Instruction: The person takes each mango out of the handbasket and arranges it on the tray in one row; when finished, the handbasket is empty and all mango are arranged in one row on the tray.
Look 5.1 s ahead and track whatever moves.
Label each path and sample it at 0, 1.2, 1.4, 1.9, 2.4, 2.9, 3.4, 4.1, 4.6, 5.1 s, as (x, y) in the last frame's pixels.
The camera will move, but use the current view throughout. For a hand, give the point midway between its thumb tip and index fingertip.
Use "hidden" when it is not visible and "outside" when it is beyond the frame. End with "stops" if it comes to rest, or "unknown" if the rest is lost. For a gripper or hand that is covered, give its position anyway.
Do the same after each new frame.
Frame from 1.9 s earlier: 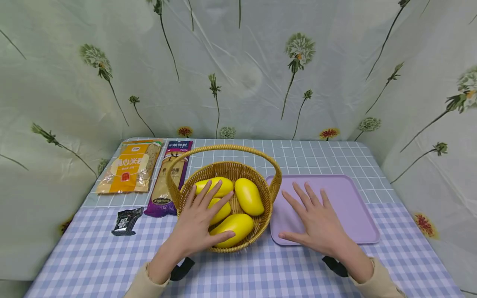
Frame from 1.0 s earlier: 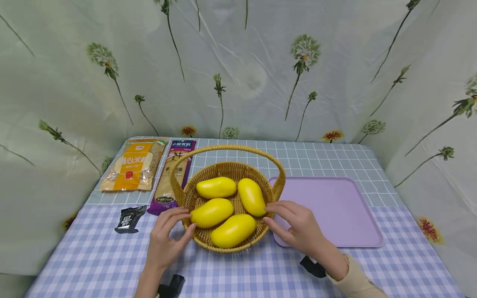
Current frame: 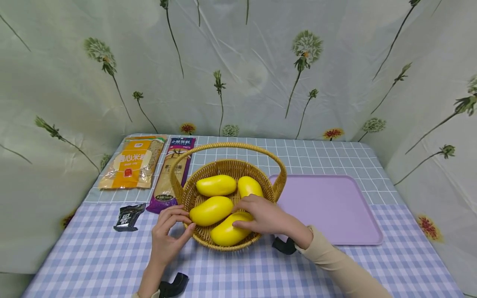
yellow mango: (232, 229) (232, 231) (233, 231) (236, 222) (246, 213) (263, 210) (288, 213) (298, 205) (293, 205) (291, 204)
right hand: (231, 220) (227, 230) (228, 230) (230, 220) (240, 215) (260, 212) (287, 215) (299, 203) (294, 200) (293, 198)

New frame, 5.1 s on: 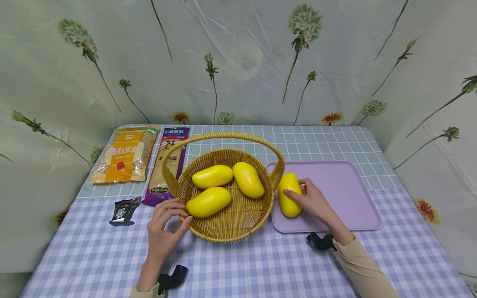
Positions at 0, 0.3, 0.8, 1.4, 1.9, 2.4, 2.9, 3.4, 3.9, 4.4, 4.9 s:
right hand: (291, 187) (292, 186) (295, 187) (302, 189) (277, 203) (242, 207) (218, 206) (204, 196) (200, 197) (201, 200) (205, 203)

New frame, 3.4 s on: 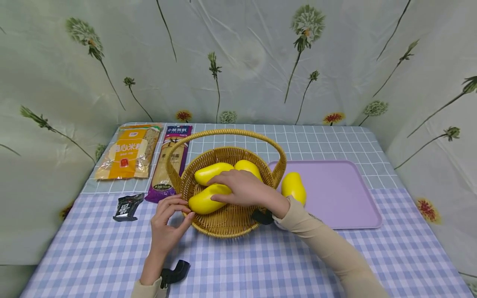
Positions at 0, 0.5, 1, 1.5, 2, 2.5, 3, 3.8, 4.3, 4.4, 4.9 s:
yellow mango: (210, 199) (209, 199) (210, 200) (214, 202) (217, 204) (217, 205) (223, 205) (225, 197) (227, 195) (228, 195) (234, 194)
right hand: (207, 192) (203, 194) (203, 197) (207, 200) (209, 203) (211, 204) (214, 206) (217, 197) (221, 195) (222, 196) (227, 196)

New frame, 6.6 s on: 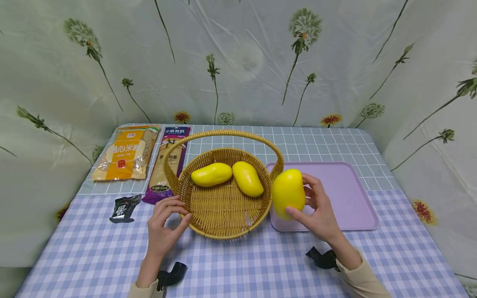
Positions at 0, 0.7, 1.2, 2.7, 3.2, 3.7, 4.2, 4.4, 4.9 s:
yellow mango: (288, 194) (315, 186) (318, 185) (314, 193) stops
right hand: (291, 193) (319, 183) (323, 181) (318, 186) (324, 184) (307, 185) (268, 194) (257, 193) (231, 185)

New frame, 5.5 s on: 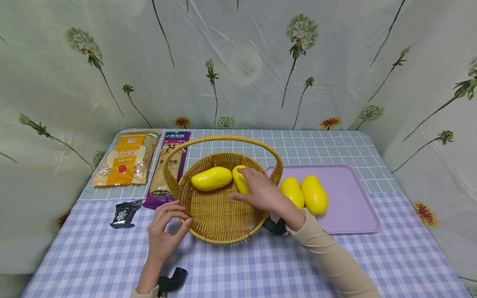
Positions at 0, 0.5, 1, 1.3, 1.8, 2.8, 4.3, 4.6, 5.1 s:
yellow mango: (246, 181) (246, 182) (247, 184) (246, 186) (247, 196) (241, 204) (236, 196) (241, 193) (251, 193)
right hand: (231, 183) (227, 180) (231, 181) (233, 183) (235, 191) (230, 200) (226, 192) (232, 190) (247, 192)

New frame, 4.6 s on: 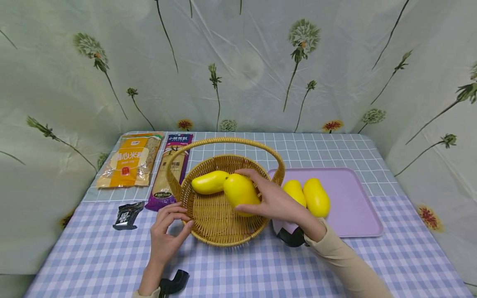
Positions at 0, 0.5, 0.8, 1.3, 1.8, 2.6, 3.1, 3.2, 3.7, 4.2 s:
yellow mango: (242, 195) (253, 195) (265, 196) (299, 192) (332, 185) (348, 187) (344, 192) (343, 193) (340, 195) (338, 196)
right hand: (234, 191) (249, 194) (264, 193) (299, 188) (335, 179) (352, 182) (348, 187) (347, 188) (343, 190) (341, 190)

